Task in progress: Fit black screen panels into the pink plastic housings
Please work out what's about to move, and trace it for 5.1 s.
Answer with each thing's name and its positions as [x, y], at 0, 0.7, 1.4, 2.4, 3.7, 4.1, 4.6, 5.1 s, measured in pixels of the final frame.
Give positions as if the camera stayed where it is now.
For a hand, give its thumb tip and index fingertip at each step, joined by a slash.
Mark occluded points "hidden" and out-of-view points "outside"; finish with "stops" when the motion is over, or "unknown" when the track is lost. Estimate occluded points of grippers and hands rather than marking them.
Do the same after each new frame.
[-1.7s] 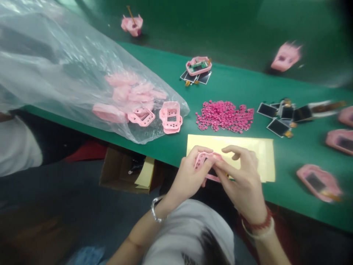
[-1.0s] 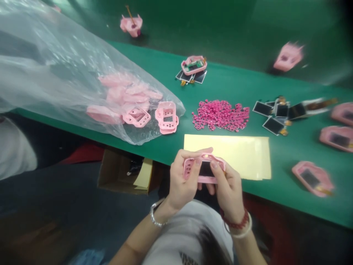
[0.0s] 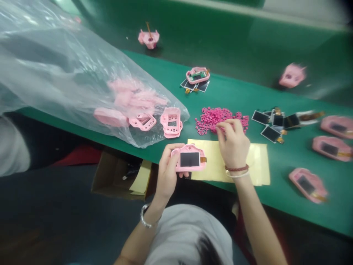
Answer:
pink housing with black screen: [189, 159] [198, 160] [206, 168] [215, 184] [202, 156] [205, 161] [205, 161] [209, 163]
small magenta button piece: [216, 128] [220, 141] hidden hidden hidden hidden hidden hidden
left hand: [179, 149]/[182, 149] [189, 149]/[194, 151] [204, 156]/[213, 157] [205, 160]/[222, 169] [196, 147]/[200, 145] [200, 153]/[206, 150] stops
right hand: [218, 126]/[216, 126] [225, 145]/[218, 143] [207, 167]/[204, 163] [204, 171]/[209, 166] [213, 158]/[213, 161] [212, 161]/[212, 167] [211, 160]/[211, 163] [233, 151]/[222, 152]

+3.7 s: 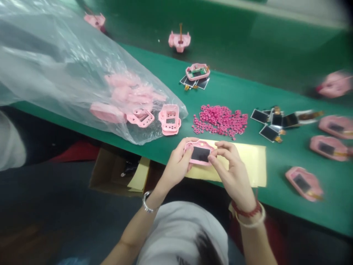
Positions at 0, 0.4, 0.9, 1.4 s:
pink housing with black screen: [200, 154] [203, 159] [204, 159] [207, 161]
left hand: [194, 145]/[199, 142] [199, 150]/[204, 148] stops
right hand: [211, 156]/[211, 159] [210, 159]/[210, 165] [210, 158]/[210, 161] [231, 150]/[220, 151]

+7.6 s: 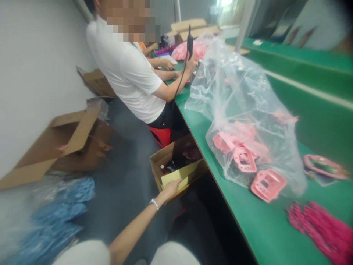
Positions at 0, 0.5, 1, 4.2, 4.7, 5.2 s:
black sheets with yellow backing: [186, 196] [203, 212] outside hidden hidden outside
left hand: [185, 186]/[184, 181] [181, 213]/[203, 221] unknown

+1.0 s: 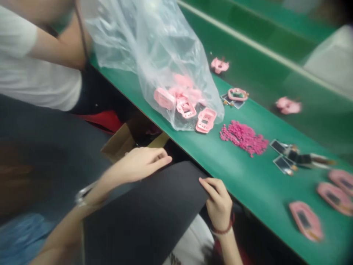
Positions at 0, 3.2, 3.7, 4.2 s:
black sheets with yellow backing: [146, 213] hidden hidden [236, 218]

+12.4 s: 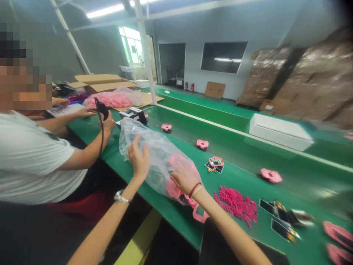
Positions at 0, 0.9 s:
black sheets with yellow backing: [232, 247] outside
left hand: [147, 146]/[145, 140] [227, 208]/[223, 192]

